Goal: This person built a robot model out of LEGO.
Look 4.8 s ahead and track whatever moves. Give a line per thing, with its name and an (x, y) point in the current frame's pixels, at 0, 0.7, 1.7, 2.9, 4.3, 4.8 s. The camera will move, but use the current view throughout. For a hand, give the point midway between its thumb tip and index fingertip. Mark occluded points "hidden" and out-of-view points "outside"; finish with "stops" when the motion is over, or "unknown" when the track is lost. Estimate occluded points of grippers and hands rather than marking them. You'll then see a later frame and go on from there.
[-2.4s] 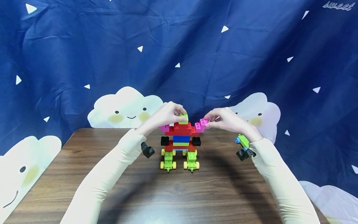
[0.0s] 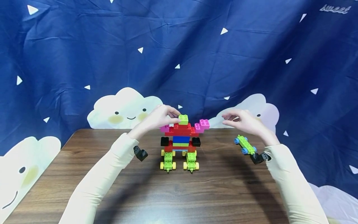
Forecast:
lime green LEGO car base with blue wheels: (245, 144) (245, 144) (244, 143) (242, 138) (221, 111) (213, 111)
left hand: (185, 118) (184, 118) (184, 118) (184, 119) (183, 119) (174, 118)
right hand: (227, 120) (246, 133) (248, 143) (245, 137) (227, 111) (220, 110)

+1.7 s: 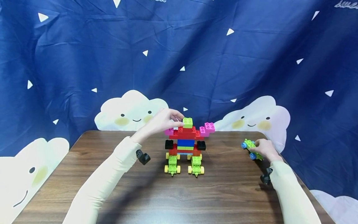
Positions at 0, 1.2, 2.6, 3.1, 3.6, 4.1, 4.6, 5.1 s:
lime green LEGO car base with blue wheels: (252, 148) (248, 143) (226, 116) (217, 115) (208, 114) (200, 114) (195, 115) (190, 117)
left hand: (188, 121) (188, 122) (188, 122) (178, 121) (168, 122) (167, 124) stops
right hand: (256, 147) (253, 142) (233, 114) (225, 114) (217, 113) (210, 112) (205, 113) (198, 115)

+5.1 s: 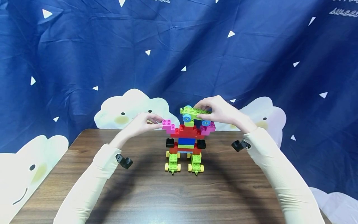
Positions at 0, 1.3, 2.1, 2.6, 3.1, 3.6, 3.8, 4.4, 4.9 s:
right hand: (200, 114) (195, 117) stops

